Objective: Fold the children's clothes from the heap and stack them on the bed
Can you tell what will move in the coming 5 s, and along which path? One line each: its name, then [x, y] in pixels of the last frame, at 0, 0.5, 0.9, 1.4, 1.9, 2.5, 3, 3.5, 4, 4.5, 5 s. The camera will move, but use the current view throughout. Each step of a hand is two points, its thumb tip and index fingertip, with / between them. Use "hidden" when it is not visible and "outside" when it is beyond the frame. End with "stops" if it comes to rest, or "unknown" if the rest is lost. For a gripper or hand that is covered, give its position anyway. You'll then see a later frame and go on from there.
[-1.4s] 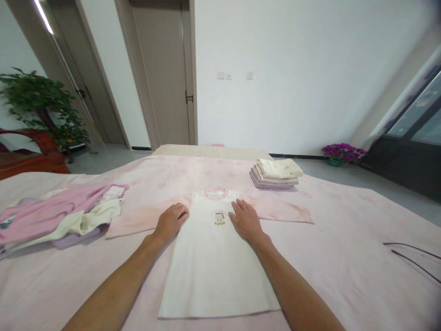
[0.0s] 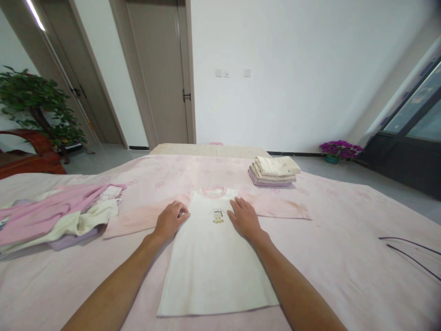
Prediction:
white child's shirt with pink sleeves: [213, 240] [213, 240] [213, 240] [215, 236] [216, 227] [218, 226] [218, 227] [217, 228] stops
left hand: [187, 213]/[186, 214] [182, 214]/[187, 211] [187, 213]/[189, 204] [183, 195]/[181, 194] [187, 186]/[185, 186] [218, 207]/[215, 196] [217, 207]/[216, 196] [217, 212]/[217, 201] [222, 297]/[233, 261] [151, 209]/[152, 203] [139, 205]/[139, 206]
right hand: [230, 212]/[232, 202] [230, 212]/[232, 201] [231, 211]/[235, 201] [236, 189]/[237, 188] [237, 185]/[238, 185] [289, 201]/[295, 205] [294, 202]/[297, 199] [260, 204]/[261, 195] [226, 210]/[227, 198] [221, 218]/[220, 206] [221, 219]/[220, 206]

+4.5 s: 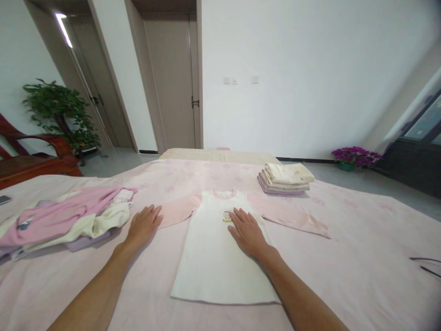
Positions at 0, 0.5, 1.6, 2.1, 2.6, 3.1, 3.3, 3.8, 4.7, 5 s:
left hand: [161, 214]/[162, 207] [150, 209]/[150, 210] [195, 217]/[198, 214] [194, 218]/[199, 216] [193, 219]/[200, 216] [193, 221]/[201, 216] [209, 234]/[214, 219] [205, 230]/[209, 218] [154, 209]/[156, 205] [149, 206]/[146, 206]

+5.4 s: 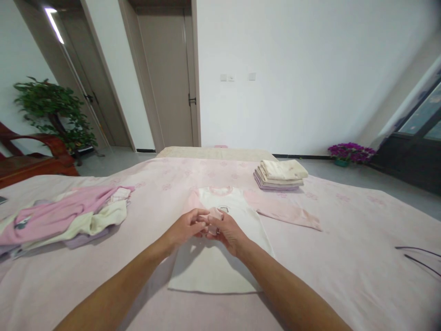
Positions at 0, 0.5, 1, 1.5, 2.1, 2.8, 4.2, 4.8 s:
white child's shirt with pink sleeves: [219, 234] [220, 234] [229, 235] stops
left hand: [208, 223]/[210, 216] [179, 260]/[175, 261] [215, 256]/[214, 258] [212, 196]/[212, 200] [207, 193]/[207, 198] [206, 193]/[205, 194] [219, 207]/[214, 196] [223, 241]/[220, 222]
right hand: [207, 216]/[206, 212] [223, 192]/[222, 188] [238, 175]/[237, 169] [220, 246]/[209, 242] [215, 257]/[208, 254] [214, 257]/[210, 254] [208, 284]/[209, 280] [229, 237]/[221, 233]

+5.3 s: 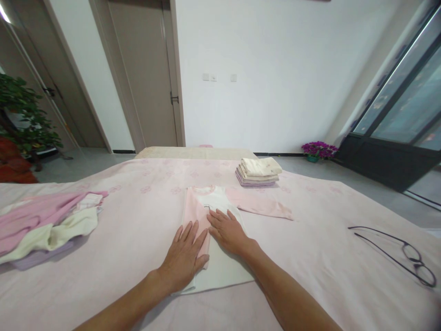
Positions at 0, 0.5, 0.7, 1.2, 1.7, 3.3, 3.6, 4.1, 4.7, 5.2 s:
left hand: [205, 256]/[207, 232] [207, 255]/[217, 243] [212, 235]/[217, 232] [210, 213]/[210, 209] unknown
right hand: [211, 226]/[207, 216] [278, 206]/[282, 202] [277, 204]/[276, 203] [236, 204]/[236, 201] [240, 237]/[237, 221] [220, 190]/[221, 187] unknown

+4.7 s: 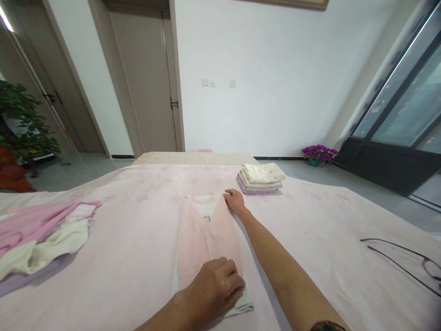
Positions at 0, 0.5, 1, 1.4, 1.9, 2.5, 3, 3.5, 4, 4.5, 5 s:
white child's shirt with pink sleeves: [208, 242] [208, 241] [208, 241] [207, 241] [207, 241] [205, 249] stops
left hand: [241, 290]/[240, 290] [240, 283]/[238, 285] [208, 233]/[212, 227] [201, 234]/[204, 229] [229, 274]/[238, 249] [218, 270]/[220, 275] outside/[205, 324] [200, 324]/[202, 326] outside/[228, 318] outside/[225, 328] [231, 330]/[236, 316]
right hand: [224, 195]/[225, 192] [220, 197]/[220, 194] [221, 199]/[220, 195] [221, 200]/[219, 195] [222, 199]/[220, 193] [233, 248]/[229, 242] [238, 310]/[230, 308] [233, 299]/[225, 299] [238, 303]/[238, 306] [235, 304]/[238, 317] [243, 270]/[235, 260]

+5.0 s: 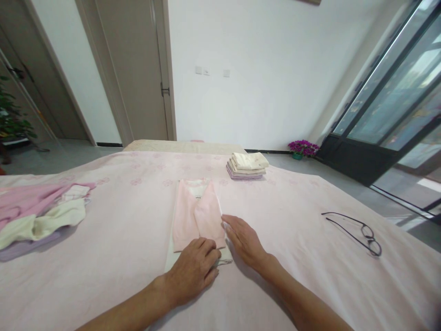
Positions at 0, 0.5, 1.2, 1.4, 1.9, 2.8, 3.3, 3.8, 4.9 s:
left hand: [216, 270]/[221, 262] [215, 273]/[221, 262] [204, 245]/[208, 243] [204, 232]/[205, 234] [177, 193]/[175, 193] [179, 189]/[178, 190] [190, 200]/[190, 201] [205, 235]/[209, 236] [211, 224]/[209, 205]
right hand: [227, 231]/[221, 225] [223, 223]/[220, 209] [224, 212]/[218, 211] [226, 212]/[221, 210] [212, 235]/[213, 224] [218, 205]/[212, 199] [212, 192]/[208, 191] [211, 184]/[209, 179] [218, 187]/[215, 181]

